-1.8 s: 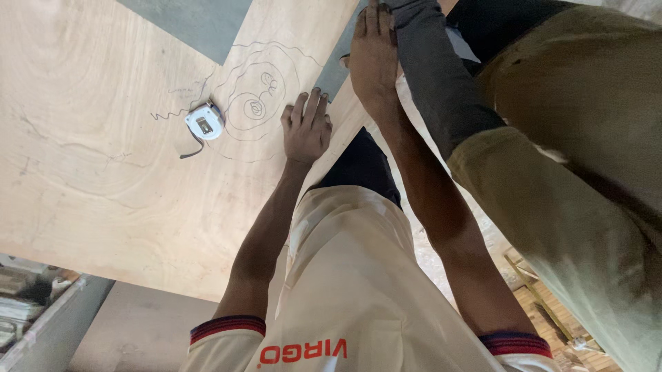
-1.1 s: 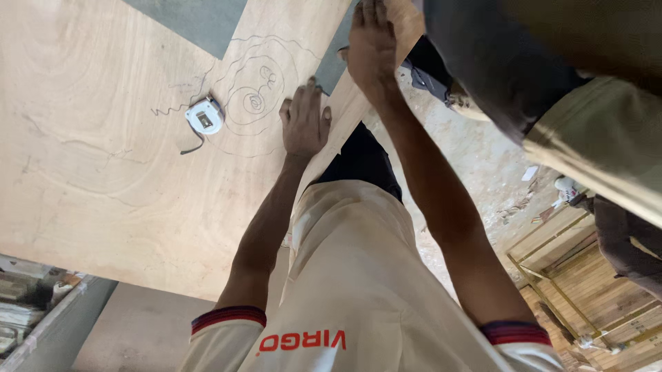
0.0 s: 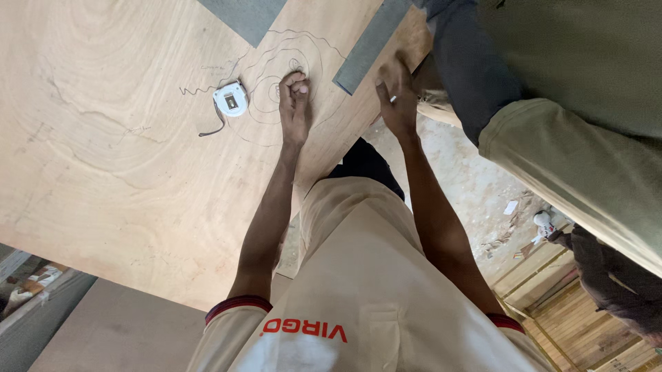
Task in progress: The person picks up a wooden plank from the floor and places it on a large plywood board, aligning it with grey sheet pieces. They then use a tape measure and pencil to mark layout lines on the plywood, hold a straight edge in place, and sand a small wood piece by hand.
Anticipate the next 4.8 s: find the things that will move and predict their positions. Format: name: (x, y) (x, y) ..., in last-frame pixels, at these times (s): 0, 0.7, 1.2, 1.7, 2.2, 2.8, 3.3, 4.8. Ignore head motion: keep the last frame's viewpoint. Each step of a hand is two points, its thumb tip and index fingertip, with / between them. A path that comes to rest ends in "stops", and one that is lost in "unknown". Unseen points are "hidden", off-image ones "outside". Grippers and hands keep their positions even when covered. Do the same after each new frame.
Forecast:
grey laminate strip: (381, 31) (381, 31) (381, 31) (381, 31) (381, 31) (381, 31) (381, 31) (360, 88)
grey laminate strip: hidden hidden hidden hidden hidden (287, 60) (204, 94) (204, 94)
left hand: (303, 84)/(303, 73) (283, 84)/(286, 76) (278, 98)/(280, 94) (279, 98)/(281, 94) (267, 95)/(279, 89) (238, 112)/(244, 99) (241, 121)/(225, 119) (349, 118)/(341, 104)
right hand: (378, 81)/(398, 56) (378, 106)/(393, 88) (376, 118)/(391, 100) (375, 115)/(390, 93) (332, 95)/(344, 76) (361, 30)/(300, 45) (358, 97)/(347, 100) (353, 121)/(377, 90)

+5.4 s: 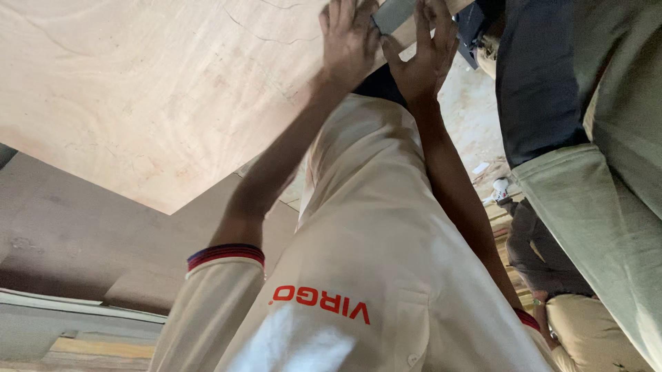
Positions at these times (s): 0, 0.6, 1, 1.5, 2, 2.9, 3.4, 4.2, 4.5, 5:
grey laminate strip: (395, 12) (398, 18) (398, 14) (399, 13) (403, 9) (401, 19) (401, 24) (414, 10) outside outside
left hand: (377, 28)/(374, 3) (375, 32)/(383, 0) (375, 28)/(384, 2) (379, 28)/outside (383, 23)/outside (378, 21)/(382, 8) (376, 18)/(376, 7) (377, 18)/outside (373, 18)/outside (360, 23)/outside
right hand: (382, 36)/(418, 3) (378, 36)/outside (386, 36)/outside (387, 37)/outside (390, 29)/outside (405, 31)/(413, 13) (381, 38)/(405, 18) (383, 30)/(418, 8) (378, 30)/outside (368, 43)/outside

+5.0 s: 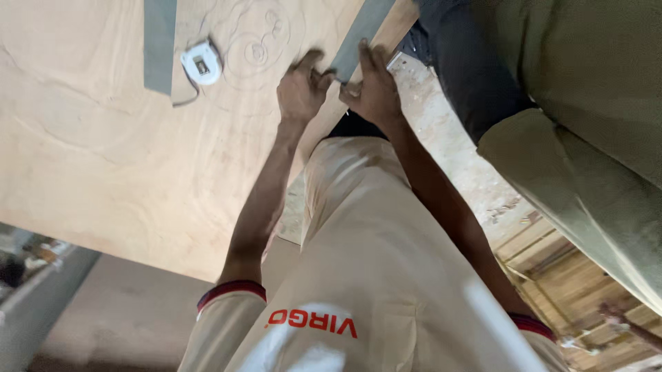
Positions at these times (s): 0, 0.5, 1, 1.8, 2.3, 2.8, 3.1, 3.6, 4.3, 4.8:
grey laminate strip: (366, 25) (360, 30) (365, 22) outside outside outside outside outside outside outside
left hand: (329, 77)/(321, 56) (366, 25)/(370, 1) (361, 18)/outside (368, 21)/outside (367, 21)/(370, 0) (365, 22)/(368, 1) (366, 23)/(371, 1) (372, 14)/outside (364, 30)/(344, 2) (378, 23)/(373, 14)
right hand: (343, 90)/(367, 39) (342, 98)/(353, 56) (344, 86)/(353, 52) (363, 54)/(374, 12) (359, 52)/(374, 11) (361, 51)/(374, 9) (363, 53)/(376, 9) (368, 45)/(383, 0) (368, 10)/outside outside

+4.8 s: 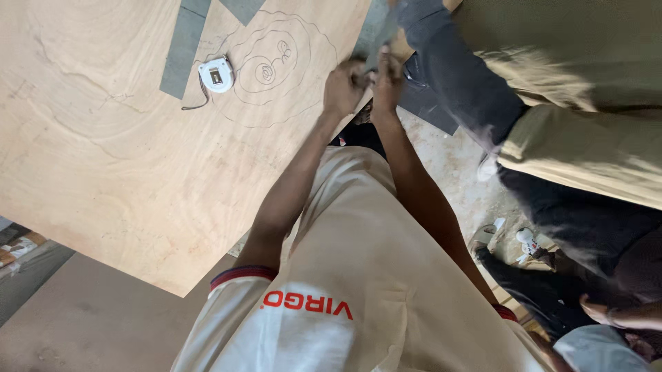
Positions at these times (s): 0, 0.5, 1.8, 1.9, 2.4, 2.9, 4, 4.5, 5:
grey laminate strip: (379, 26) (394, 34) (386, 33) (388, 34) (386, 32) (390, 39) (391, 49) stops
grey laminate strip: hidden (341, 30) (185, 36) stops
left hand: (371, 76)/(367, 68) (327, 83)/(312, 65) (385, 35)/(373, 16) (382, 34)/(371, 16) unknown
right hand: (380, 46)/(377, 50) (409, 54)/(405, 52) (384, 51)/(391, 35) (386, 51)/(387, 35) (384, 46)/(383, 33) (370, 57)/(406, 22) (374, 62)/(404, 28) (374, 63)/(405, 33) (376, 63)/(401, 34)

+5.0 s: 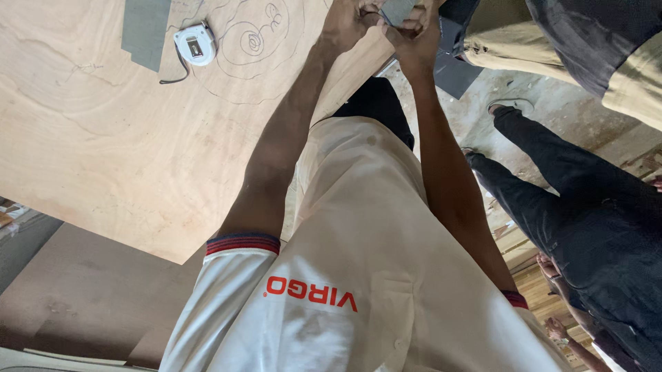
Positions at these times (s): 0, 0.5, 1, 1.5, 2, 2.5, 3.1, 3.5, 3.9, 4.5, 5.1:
grey laminate strip: (398, 9) (404, 0) outside outside outside outside outside outside outside outside outside
left hand: (389, 13)/(388, 6) (392, 8)/outside (393, 3)/outside outside outside outside outside outside outside stops
right hand: (381, 22)/outside (382, 17)/outside (379, 12)/outside (374, 25)/outside (373, 30)/outside (371, 41)/(401, 6) (371, 45)/(398, 12) (372, 42)/(399, 11) (372, 41)/(403, 7) stops

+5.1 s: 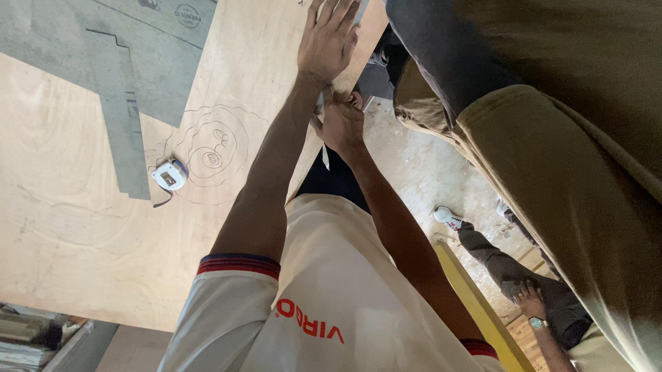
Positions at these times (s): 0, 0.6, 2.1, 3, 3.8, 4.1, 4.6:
grey laminate strip: (345, 39) (349, 30) (329, 52) (336, 74) (293, 90) stops
grey laminate strip: (125, 121) (125, 121) (120, 127) (124, 76) (103, 193) (102, 205) hidden
grey laminate strip: (115, 111) (115, 111) (124, 110) (107, 75) (94, 190) (96, 198) hidden
left hand: (357, 29)/outside (358, 20)/outside (129, 124)/(103, 111) (154, 121)/(108, 113) (135, 203)/(95, 212) (131, 170)/(87, 177) (317, 75)/(293, 54)
right hand: (311, 118)/(329, 82) (314, 112)/(330, 89) (343, 67)/(345, 64) (349, 73)/(350, 73) (299, 101)/(303, 87) (340, 105)/(343, 99) (419, 108)/(419, 109)

